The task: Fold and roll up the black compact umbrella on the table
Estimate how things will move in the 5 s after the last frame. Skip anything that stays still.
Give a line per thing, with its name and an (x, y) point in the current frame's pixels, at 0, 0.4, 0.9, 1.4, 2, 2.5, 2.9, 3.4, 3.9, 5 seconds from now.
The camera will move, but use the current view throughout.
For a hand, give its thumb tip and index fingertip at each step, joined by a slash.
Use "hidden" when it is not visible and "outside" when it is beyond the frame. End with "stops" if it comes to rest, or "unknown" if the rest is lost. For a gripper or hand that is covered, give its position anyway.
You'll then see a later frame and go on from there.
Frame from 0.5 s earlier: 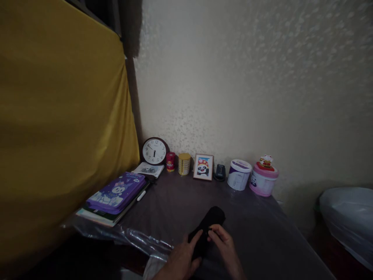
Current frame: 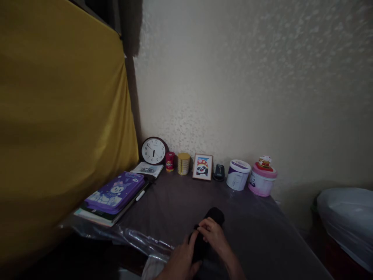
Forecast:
black compact umbrella: (204, 237) (203, 236) (201, 238) (200, 241) (201, 241) (201, 239) (202, 236) (195, 230) (194, 227) (220, 217)
left hand: (195, 266)/(199, 232) (196, 265)/(197, 231) (189, 271)/(188, 235) (180, 264)/(193, 236) (180, 264)/(191, 235) (181, 264)/(190, 236) (183, 262)/(186, 231) (176, 238)/(171, 222) (166, 246)/(176, 220) (194, 251)/(194, 241)
right hand: (199, 227)/(200, 230) (201, 225)/(198, 229) (216, 220)/(211, 216) (200, 226)/(195, 221) (212, 236)/(200, 225) (216, 241)/(204, 237) (238, 237)/(234, 239) (239, 238)/(234, 240) (239, 240)/(233, 238) unknown

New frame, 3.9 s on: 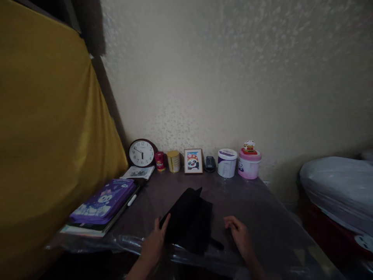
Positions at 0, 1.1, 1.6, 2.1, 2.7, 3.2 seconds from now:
black compact umbrella: (187, 219) (203, 205) (199, 210) (197, 213) (204, 219) (214, 226)
left hand: (161, 242)/(169, 215) (179, 242)/(180, 232) unknown

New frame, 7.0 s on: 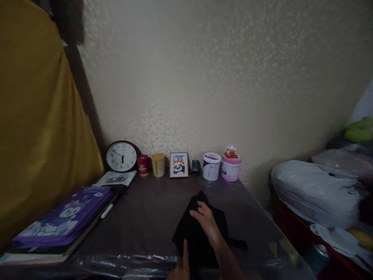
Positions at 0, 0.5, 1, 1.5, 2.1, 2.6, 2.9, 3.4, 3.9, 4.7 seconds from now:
black compact umbrella: (198, 233) (198, 233) (198, 230) (198, 231) (200, 228) (199, 232) (195, 229) (189, 227) (186, 229) (186, 230)
left hand: (184, 271)/(186, 243) (189, 267)/(189, 241) (188, 276)/(188, 238) (187, 274)/(185, 238) (186, 278)/(188, 253) (188, 278)/(183, 239) (185, 273)/(179, 237) (178, 270)/(172, 236) (178, 272)/(173, 238) (178, 273)/(176, 239)
right hand: (192, 211)/(194, 203) (185, 216)/(188, 206) (189, 228)/(184, 229) (195, 203)/(190, 202) (174, 240)/(164, 252) (229, 231)/(227, 228) (219, 227)/(219, 225) (207, 223)/(205, 218) (182, 209)/(184, 200) (171, 210)/(169, 215)

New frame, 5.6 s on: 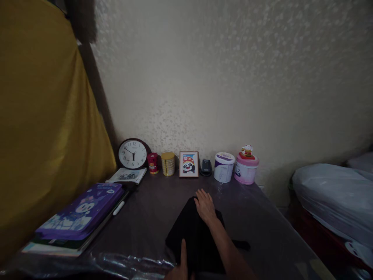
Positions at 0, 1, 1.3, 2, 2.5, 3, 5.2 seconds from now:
black compact umbrella: (196, 235) (197, 235) (198, 235) (198, 236) (194, 239) (194, 240) (213, 242)
right hand: (196, 199)/(193, 194) (229, 235)/(225, 234) (228, 227)/(224, 229) (212, 212)/(208, 207) (187, 210)/(188, 205) (184, 215)/(182, 211) unknown

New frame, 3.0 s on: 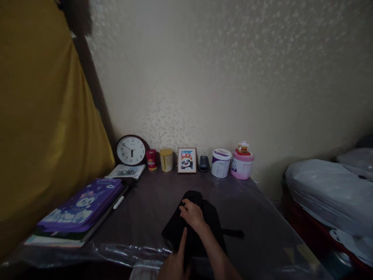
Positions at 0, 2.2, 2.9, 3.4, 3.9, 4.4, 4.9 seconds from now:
black compact umbrella: (192, 229) (210, 229) (200, 226) (199, 228) stops
left hand: (185, 268)/(184, 230) (187, 256)/(186, 230) unknown

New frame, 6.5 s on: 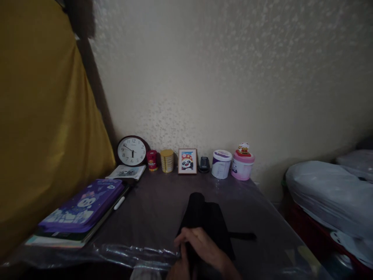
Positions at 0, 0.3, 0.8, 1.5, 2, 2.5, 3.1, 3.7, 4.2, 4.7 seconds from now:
left hand: (191, 266)/(185, 244) (191, 266)/(181, 240) (191, 266)/(181, 240) (191, 269)/(182, 240) (190, 266)/(179, 238) (188, 269)/(185, 235) (189, 266)/(184, 236) (190, 267)/(185, 236) (190, 267)/(181, 238) (189, 268)/(181, 238)
right hand: (187, 227)/(178, 241) (230, 221)/(227, 220) (221, 223)/(220, 221) (192, 208)/(192, 204) (185, 214)/(186, 209) (190, 222)/(185, 222) (201, 193)/(197, 191) (197, 192)/(196, 195) (196, 200)/(193, 200) (187, 208)/(183, 203)

